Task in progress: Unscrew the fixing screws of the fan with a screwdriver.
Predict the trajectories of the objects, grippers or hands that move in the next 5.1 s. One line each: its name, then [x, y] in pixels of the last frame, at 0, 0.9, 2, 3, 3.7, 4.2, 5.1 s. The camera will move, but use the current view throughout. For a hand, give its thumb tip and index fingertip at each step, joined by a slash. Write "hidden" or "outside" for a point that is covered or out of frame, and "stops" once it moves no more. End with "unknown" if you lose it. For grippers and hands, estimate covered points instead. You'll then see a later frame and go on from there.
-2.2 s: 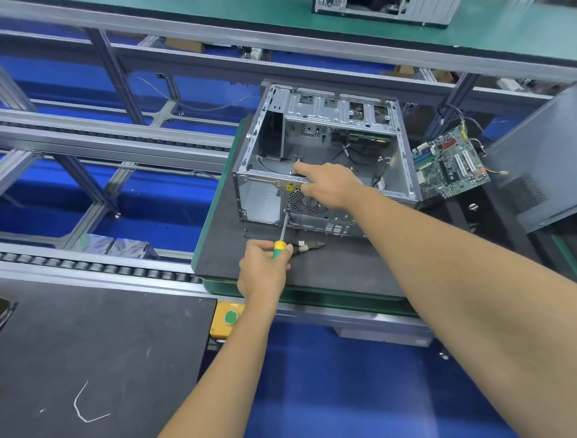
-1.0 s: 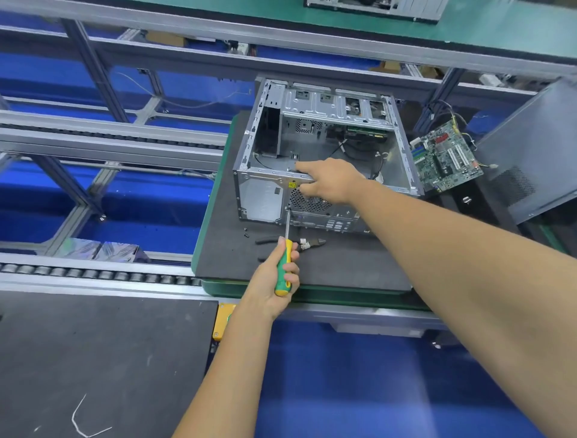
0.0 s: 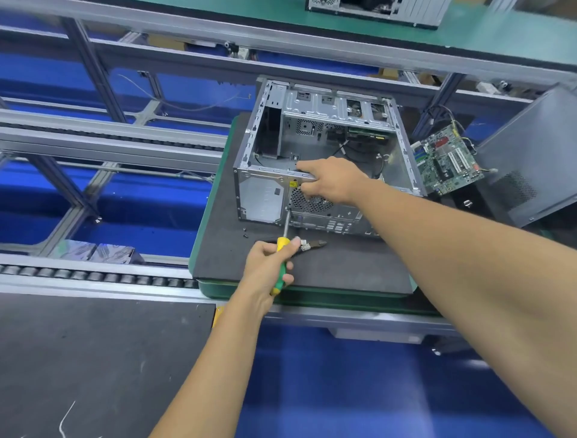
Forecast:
left hand: [297, 238]/[279, 250] [285, 244]/[272, 250] [281, 239]/[290, 253] [282, 235]/[281, 246] [284, 244]/[272, 253] [295, 242]/[277, 253] [284, 233]/[286, 245]

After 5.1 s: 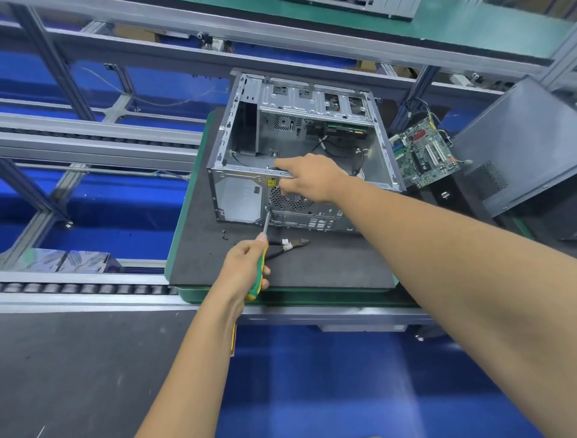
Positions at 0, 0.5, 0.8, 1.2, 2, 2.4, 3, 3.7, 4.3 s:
green and yellow screwdriver: [261, 254] [264, 254] [261, 256] [262, 259] hidden hidden hidden [288, 255] [298, 246]
small black screw: [269, 210] [268, 212] [269, 211] [269, 211] hidden hidden [238, 229] stops
left hand: [264, 234]/[267, 246] [263, 232]/[268, 236] [269, 231]/[262, 225] [262, 227]/[270, 231] [261, 213]/[259, 225] [228, 227]/[224, 227] [180, 194]/[185, 201] [296, 246]/[297, 252] [301, 235]/[303, 242]

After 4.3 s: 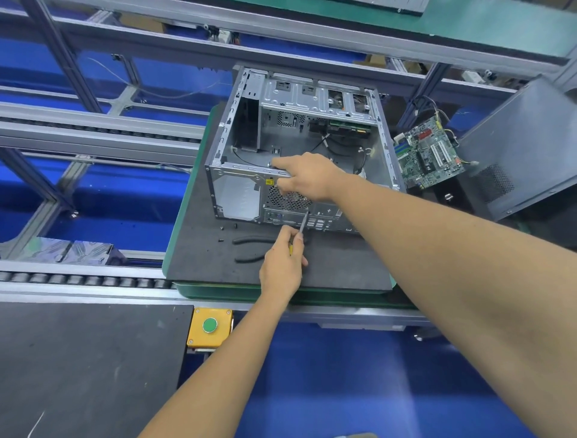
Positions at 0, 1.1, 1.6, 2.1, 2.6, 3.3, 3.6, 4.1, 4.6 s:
green and yellow screwdriver: [295, 246] [302, 257] [302, 252] [305, 257] stops
left hand: [298, 234]/[301, 242] [315, 251]/[293, 250] [313, 239]/[306, 253] [301, 233]/[312, 250] [304, 238]/[308, 257] [300, 240]/[313, 258] [317, 247]/[299, 257] [295, 239]/[316, 256] [300, 243]/[309, 260]

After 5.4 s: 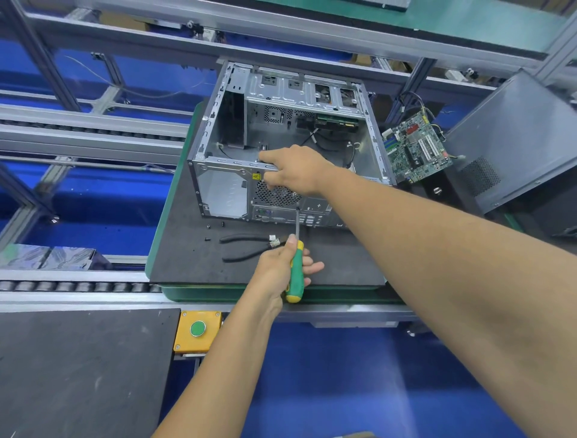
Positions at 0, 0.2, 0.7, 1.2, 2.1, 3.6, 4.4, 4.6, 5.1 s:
green and yellow screwdriver: [297, 255] [296, 254] [296, 257] [293, 254] [297, 256] [293, 261] [268, 271] [252, 264] [214, 247]
left hand: [293, 234]/[307, 253] [289, 233]/[307, 252] [293, 236]/[300, 256] [302, 239]/[288, 250] [291, 236]/[308, 241] [296, 217]/[298, 226] [280, 209]/[280, 223] [240, 213]/[238, 222] [208, 226]/[207, 217]

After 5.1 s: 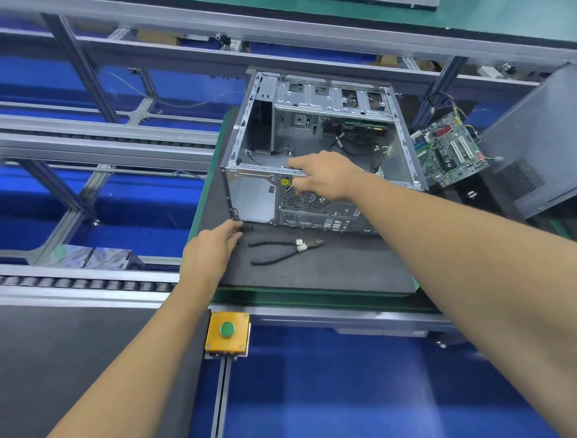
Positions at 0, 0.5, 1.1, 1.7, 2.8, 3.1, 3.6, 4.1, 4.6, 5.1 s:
green and yellow screwdriver: [244, 250] [211, 235] [220, 242] stops
left hand: [238, 230]/[237, 221] [230, 222]/[224, 221] [224, 212]/[213, 200] [239, 230]/[232, 219] [243, 238]/[243, 233] [241, 244]/[242, 235] [239, 237]/[242, 237] [235, 238]/[241, 235] [242, 215]/[245, 212] [241, 249]/[234, 232]

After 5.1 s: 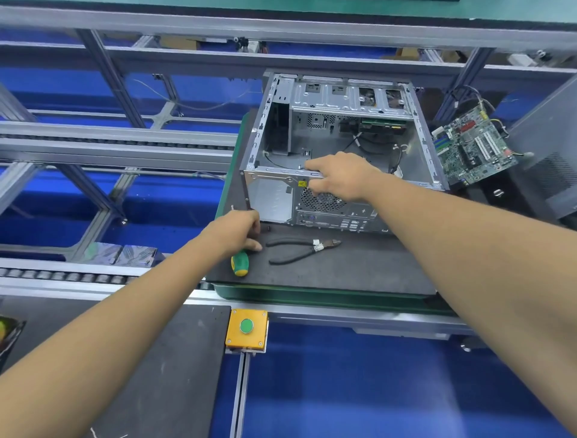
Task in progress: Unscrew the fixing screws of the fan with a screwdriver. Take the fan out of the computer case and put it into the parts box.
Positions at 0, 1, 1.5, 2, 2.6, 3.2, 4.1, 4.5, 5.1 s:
black cooling fan: hidden hidden hidden hidden hidden hidden [344, 145] [388, 97] [515, 135]
left hand: [259, 248]/[252, 232] [282, 215]/[278, 226] [265, 229]/[259, 222] [270, 223]/[257, 210] [269, 233]/[253, 215] [289, 180]/[288, 186] [331, 120]/[318, 139] [374, 68]/[374, 98] [460, 144]/[479, 146]
right hand: [314, 187]/[320, 182] [311, 186]/[315, 181] [309, 185]/[314, 179] [308, 183]/[314, 175] [309, 184]/[320, 178] [310, 167]/[313, 183] [372, 133]/[361, 135] [407, 92]/[383, 101] [522, 138]/[511, 139]

